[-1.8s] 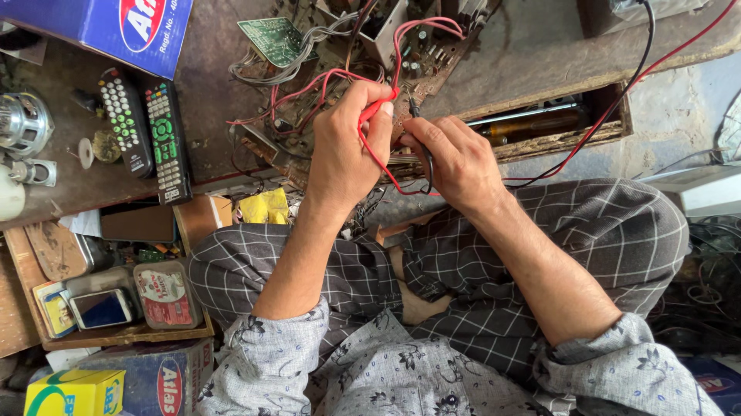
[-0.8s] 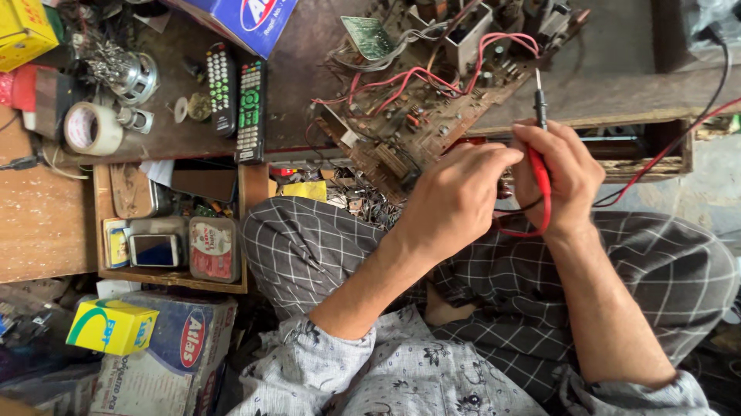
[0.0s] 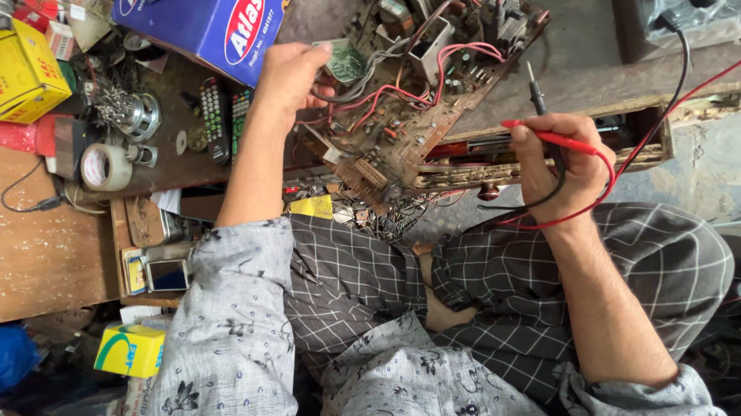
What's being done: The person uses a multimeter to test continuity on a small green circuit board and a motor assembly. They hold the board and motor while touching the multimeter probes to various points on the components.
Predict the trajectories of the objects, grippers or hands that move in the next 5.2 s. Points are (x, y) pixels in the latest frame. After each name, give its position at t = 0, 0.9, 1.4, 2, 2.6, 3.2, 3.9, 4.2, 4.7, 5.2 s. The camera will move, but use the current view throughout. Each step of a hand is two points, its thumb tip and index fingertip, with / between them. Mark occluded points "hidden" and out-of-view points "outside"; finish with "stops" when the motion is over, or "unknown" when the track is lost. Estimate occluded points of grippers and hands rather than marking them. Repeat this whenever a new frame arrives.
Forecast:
red multimeter probe: (553, 139) (488, 170) (474, 165) (473, 165) (460, 174) (462, 168) (456, 176) stops
black multimeter probe: (541, 110) (494, 142) (483, 143) (484, 141) (470, 161) (471, 149) (466, 165) (467, 164) stops
small green circuit board with socket: (342, 61) (436, 124) stops
left hand: (330, 45)/(334, 61) (407, 135)/(423, 100) (405, 140)/(421, 106) (406, 140)/(423, 107) (404, 135)/(420, 100) (416, 141)/(431, 106) (405, 136)/(420, 101) (404, 135)/(418, 102) (402, 131)/(419, 101) (406, 126)/(426, 104)
right hand: (522, 126)/(537, 124) (477, 163)/(497, 166) (459, 165)/(475, 170) (463, 163)/(476, 172) (455, 175)/(468, 179) (452, 173)/(468, 175) (452, 181)/(465, 182) (456, 178)/(468, 182) (456, 177)/(470, 179) (462, 175)/(476, 177)

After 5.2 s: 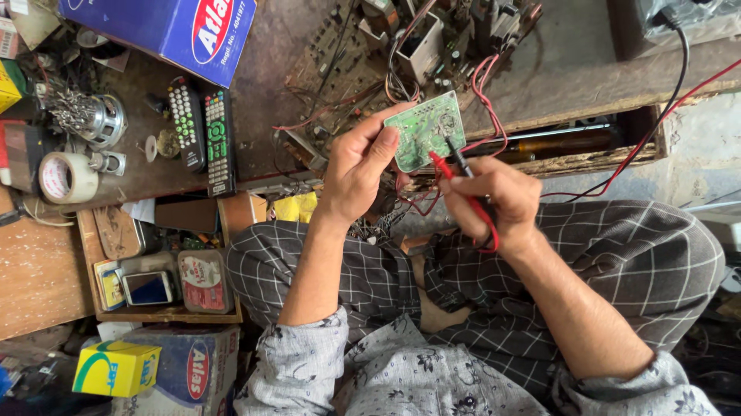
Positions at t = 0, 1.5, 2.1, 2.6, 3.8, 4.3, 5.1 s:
red multimeter probe: (450, 177) (453, 173) (450, 198) (461, 184) (439, 186) (457, 190) (456, 179)
black multimeter probe: (460, 162) (469, 163) (457, 182) (471, 167) (446, 174) (467, 176) (466, 166)
small green circuit board with socket: (426, 131) (427, 130) (423, 122) (421, 122) (426, 124) (411, 109) (384, 95)
left hand: (394, 130)/(414, 105) (393, 125)/(415, 101) (389, 122)/(408, 96) (389, 126)/(403, 97) (395, 128)/(413, 98) (377, 128)/(383, 89) (366, 130)/(349, 77)
right hand: (452, 177)/(467, 180) (455, 180)/(468, 181) (446, 199)/(463, 207) (455, 187)/(474, 195) (434, 194)/(446, 194) (457, 192)/(471, 196) (453, 189)/(465, 186)

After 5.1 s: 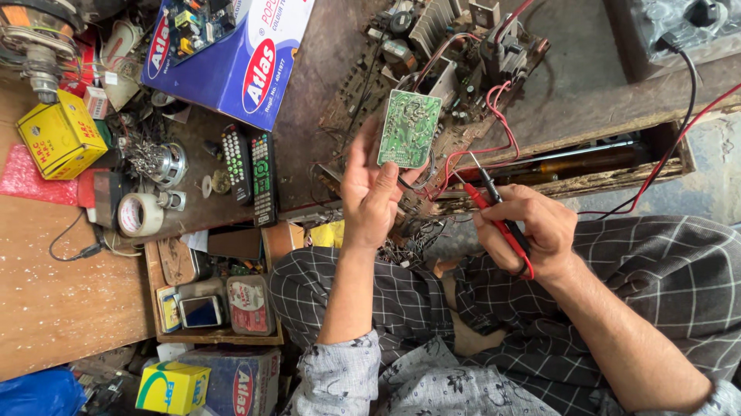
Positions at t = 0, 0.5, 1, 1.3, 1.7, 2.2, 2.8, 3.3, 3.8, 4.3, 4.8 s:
red multimeter probe: (482, 203) (472, 207) (473, 205) (473, 200) (478, 195) (479, 195) (478, 209) (482, 197) (463, 220) (466, 212) (482, 196)
black multimeter probe: (491, 190) (477, 192) (477, 191) (477, 187) (483, 182) (483, 181) (484, 192) (489, 179) (466, 206) (472, 199) (491, 176)
small green circuit board with socket: (409, 128) (407, 127) (400, 127) (399, 128) (403, 129) (408, 130) (408, 146) (419, 158) (420, 155) (428, 162) (432, 163)
left hand: (392, 162)/(376, 114) (394, 160)/(379, 113) (386, 160)/(373, 117) (386, 161)/(371, 117) (387, 162)/(373, 116) (395, 166)/(375, 120) (369, 164)/(383, 135) (380, 169)/(394, 142) (381, 170)/(394, 139) (392, 175)/(402, 143) (394, 177)/(404, 144)
right hand: (480, 212)/(491, 209) (473, 218)/(479, 212) (470, 218)/(474, 207) (468, 213)/(476, 202) (471, 203)/(480, 195) (471, 202)/(479, 194) (475, 217)/(485, 214) (477, 204)/(490, 201) (467, 228)/(470, 226) (466, 219)/(471, 218) (477, 202)/(492, 201)

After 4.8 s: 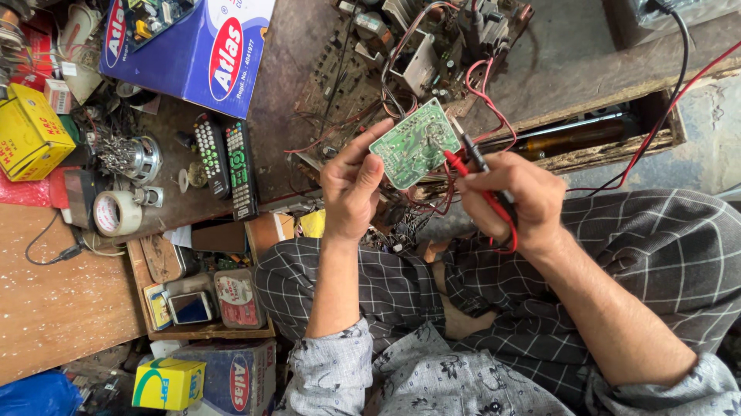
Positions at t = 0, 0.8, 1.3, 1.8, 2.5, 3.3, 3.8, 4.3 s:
red multimeter probe: (468, 176) (449, 196) (460, 178) (447, 195) (450, 193) (447, 194) (448, 193) (445, 203)
black multimeter probe: (476, 155) (454, 182) (466, 159) (452, 181) (456, 180) (451, 179) (451, 178) (449, 191)
small green circuit board with socket: (415, 143) (409, 147) (413, 142) (416, 150) (420, 151) stops
left hand: (376, 161)/(386, 125) (372, 161)/(382, 126) (382, 162)/(381, 126) (381, 158)/(388, 128) (386, 159)/(392, 131) (382, 148)/(402, 131) (380, 144)/(407, 131) (381, 141)/(408, 130)
right hand: (463, 182)/(477, 181) (449, 207)/(459, 207) (457, 188)/(465, 184) (450, 202)/(462, 200) (455, 199)/(464, 199) (449, 203)/(459, 201) (454, 204)/(462, 202) (453, 211)/(458, 209)

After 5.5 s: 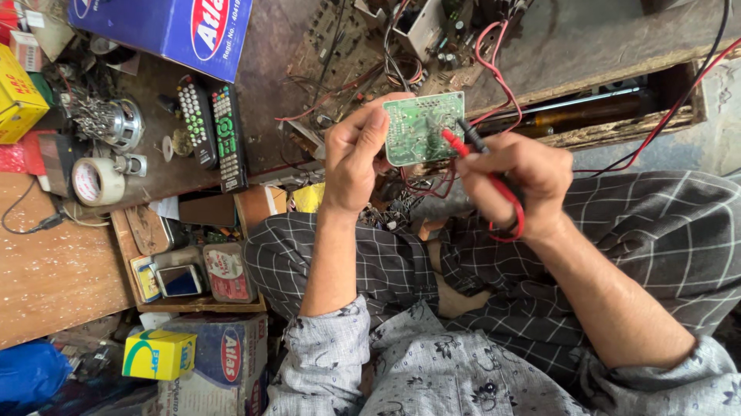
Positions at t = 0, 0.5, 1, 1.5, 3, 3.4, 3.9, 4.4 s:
red multimeter probe: (465, 153) (465, 149) (476, 137) (504, 124) (596, 74) (612, 122) (739, 5) (710, 7)
black multimeter probe: (475, 139) (474, 134) (486, 121) (523, 112) (613, 67) (577, 55) outside (691, 9)
small green circuit board with socket: (424, 128) (424, 129) (421, 129) (417, 105) (356, 51) (546, 108) (709, 105) (706, 75)
left hand: (380, 115)/(407, 100) (379, 116)/(407, 103) (376, 116)/(403, 101) (380, 125)/(372, 77) (369, 154)/(328, 106) (505, 179)/(531, 156) (504, 232)/(504, 222) (431, 99)/(428, 99)
right hand: (461, 175)/(471, 183) (462, 168)/(472, 173) (473, 160)/(483, 163) (502, 138)/(524, 140) (588, 122)/(564, 107) (587, 138)/(575, 78) (736, 90)/(717, 53) outside/(740, 40)

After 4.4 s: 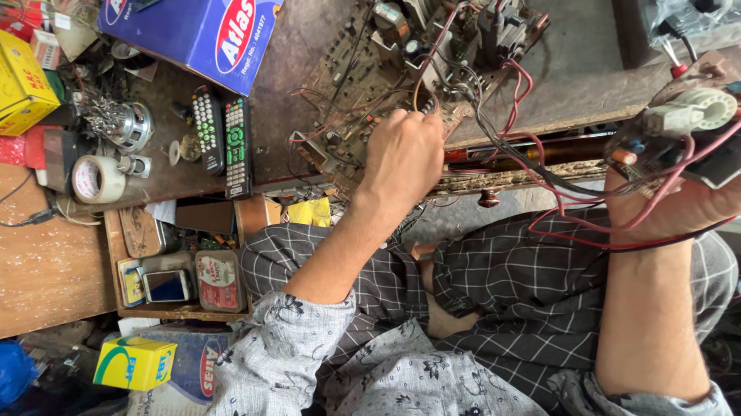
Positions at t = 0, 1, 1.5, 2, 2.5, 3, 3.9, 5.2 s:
red multimeter probe: (680, 72) (583, 127) (517, 146) (495, 147) (547, 116) (488, 215) (381, 203) (434, 138)
black multimeter probe: (664, 72) (598, 118) (527, 120) (519, 131) (580, 112) (492, 176) (557, 132) (548, 120)
small green circuit board with socket: (677, 129) (525, 118) (471, 131) (456, 130) (479, 124) (459, 163) (480, 173) (448, 122)
large brown circuit board: (408, 76) (366, 19) (357, 48) stops
left hand: (432, 129)/(429, 129) (371, 75)/(367, 62) (441, 166)/(443, 146) (433, 161)/(430, 153) (472, 163)/(464, 158) (466, 203)/(460, 166) (393, 205)/(391, 193) (449, 138)/(450, 126)
right hand: outside/(705, 102) (546, 143)/(568, 94) (484, 160)/(511, 104) (478, 152)/(495, 114) (523, 130)/(543, 103) (461, 236)/(476, 214) (511, 169)/(520, 140) (494, 137)/(506, 136)

